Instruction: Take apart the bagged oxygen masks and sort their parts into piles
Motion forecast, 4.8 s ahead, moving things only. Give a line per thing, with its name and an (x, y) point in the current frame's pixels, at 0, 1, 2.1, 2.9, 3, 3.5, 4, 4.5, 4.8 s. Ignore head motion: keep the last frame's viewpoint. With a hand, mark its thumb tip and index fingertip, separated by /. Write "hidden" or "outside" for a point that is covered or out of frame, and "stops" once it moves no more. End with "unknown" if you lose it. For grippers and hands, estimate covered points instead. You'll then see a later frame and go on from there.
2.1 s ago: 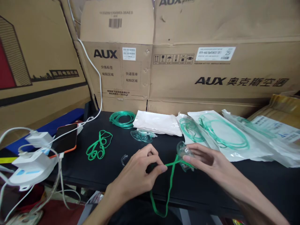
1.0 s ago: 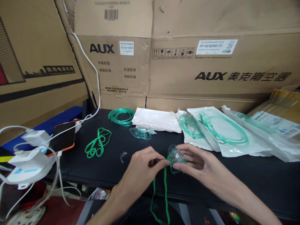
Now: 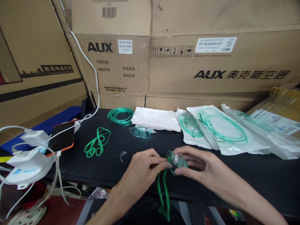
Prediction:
clear green oxygen mask: (176, 162) hidden (168, 158) (161, 153) (161, 151) (164, 153) (167, 150) (163, 150) (164, 151)
green elastic strap: (164, 189) (170, 182) (104, 137) stops
metal nose clip: (176, 158) hidden (162, 154) (158, 148) (157, 147) (159, 150) (162, 146) (160, 145) (162, 147)
left hand: (168, 162)/(174, 168) (174, 167)/(173, 173) (124, 137)/(123, 139) (159, 147)/(160, 157) (158, 148)/(161, 154) (159, 150)/(163, 149) (162, 149)/(159, 148) (159, 148)/(163, 150) (160, 149)/(163, 151)

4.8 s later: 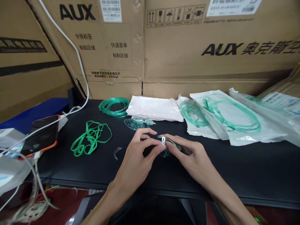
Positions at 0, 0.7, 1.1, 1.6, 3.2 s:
clear green oxygen mask: (166, 146) (165, 154) (164, 149) (161, 148) (146, 123)
metal nose clip: (163, 141) (159, 150) (154, 147) (137, 139) (118, 153)
left hand: (161, 144)/(166, 146) (162, 157)/(164, 144) (157, 151)/(159, 141) (142, 143)/(143, 137) (140, 121)/(145, 114)
right hand: (165, 142)/(158, 134) (163, 144)/(161, 143) (161, 153)/(161, 142) (160, 149)/(160, 142) (152, 126)/(147, 116)

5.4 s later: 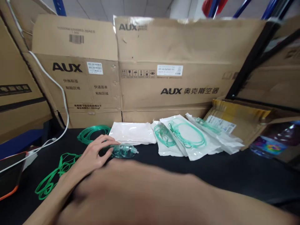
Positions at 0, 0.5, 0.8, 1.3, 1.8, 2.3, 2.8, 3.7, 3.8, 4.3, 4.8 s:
white and clear plastic bag: (213, 133) (203, 126) (212, 122) (162, 110) (118, 118) (125, 122) (136, 129) (132, 132) (132, 132) (134, 131) (131, 133)
coiled green tubing: (209, 127) (201, 123) (211, 119) (169, 118) (118, 115) (124, 119) (137, 125) (171, 108) (168, 108) (162, 112) (154, 181)
clear green oxygen mask: hidden hidden hidden hidden (108, 113) (115, 115) (128, 120) (161, 101) (160, 100) (153, 103) (133, 170)
green elastic strap: hidden hidden hidden hidden (107, 117) (112, 117) (124, 120) (157, 103) (156, 103) (150, 106) (129, 181)
left hand: (113, 147)/(119, 145) (121, 148)/(127, 143) (123, 149)/(128, 143) (148, 119)/(153, 119) (116, 121)/(115, 121) (118, 126)/(117, 125) (115, 121)/(117, 125) (111, 126)/(107, 119) (115, 126)/(114, 119) (135, 132)/(134, 129) (119, 149)/(124, 147)

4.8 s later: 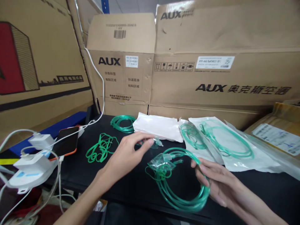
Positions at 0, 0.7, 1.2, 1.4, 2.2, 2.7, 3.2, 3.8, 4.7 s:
coiled green tubing: (182, 180) (171, 189) (171, 192) (171, 191) (169, 188) (170, 185) (171, 174) (172, 172) (179, 143)
clear green oxygen mask: (163, 163) (154, 166) (159, 169) (159, 171) (158, 173) (149, 164) (148, 158) (149, 157) (154, 167)
green elastic strap: (158, 172) (157, 183) (156, 180) (155, 183) (160, 191) (156, 180) (155, 172) (156, 173) (164, 162)
left hand: (152, 140)/(155, 139) (163, 173)/(163, 159) (165, 159)/(163, 171) (163, 162)/(160, 172) (162, 170)/(160, 175) (153, 160)/(156, 162) (152, 152)/(154, 156) (153, 153)/(154, 156) (168, 134)/(167, 140)
right hand: (196, 163)/(190, 166) (167, 165)/(165, 168) (169, 164)/(165, 164) (168, 167)/(164, 168) (173, 169)/(164, 174) (165, 167)/(163, 168) (177, 160)/(180, 155) (182, 161)/(179, 160) (172, 127)/(172, 125)

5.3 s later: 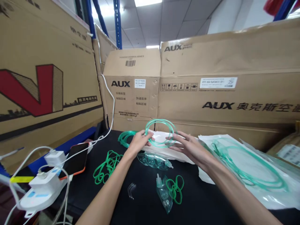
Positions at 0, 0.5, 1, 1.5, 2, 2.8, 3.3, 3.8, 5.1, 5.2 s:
coiled green tubing: (160, 133) (131, 136) stops
clear green oxygen mask: (164, 194) (164, 194) (164, 194) (172, 191) (185, 162) (184, 169) (188, 163) (194, 164) (190, 168) (190, 169)
green elastic strap: (175, 189) (175, 189) (175, 189) (183, 197) (181, 174) (177, 181) (178, 174) stops
left hand: (153, 132)/(152, 134) (123, 128)/(121, 128) unknown
right hand: (171, 134)/(168, 132) (143, 127)/(142, 127) (176, 154)/(176, 163) (173, 194)/(172, 181) (182, 167)/(182, 159) (180, 166)/(177, 163) (181, 163)/(181, 159) (190, 158)/(189, 159) (187, 171)/(183, 165) (188, 170)/(185, 166)

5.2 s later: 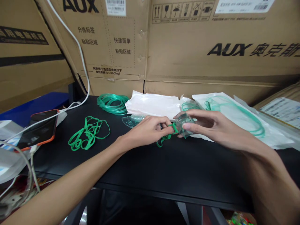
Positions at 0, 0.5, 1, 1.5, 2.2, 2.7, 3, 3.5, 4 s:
clear green oxygen mask: (185, 124) (191, 125) (200, 114) (195, 110) (175, 131) (177, 115) (175, 119) (176, 123) (180, 117)
green elastic strap: (168, 134) (166, 138) (164, 144) (137, 113) (96, 131) stops
metal nose clip: hidden hidden hidden hidden (170, 125) (171, 111) (171, 116) (172, 119) (178, 113)
left hand: (175, 129)/(171, 134) (176, 127)/(165, 138) (176, 133)/(172, 141) (154, 84)/(149, 99) (142, 109)/(138, 121) (172, 109)/(175, 118) (169, 116)/(174, 120) (174, 120)/(174, 122) (175, 114)/(172, 111)
right hand: (180, 126)/(177, 123) (185, 125)/(181, 120) (195, 108)/(193, 112) (189, 110)/(188, 116) (167, 131)/(161, 122) (175, 115)/(170, 107) (174, 118)/(172, 114) (173, 119)/(171, 117) (179, 113)/(177, 107)

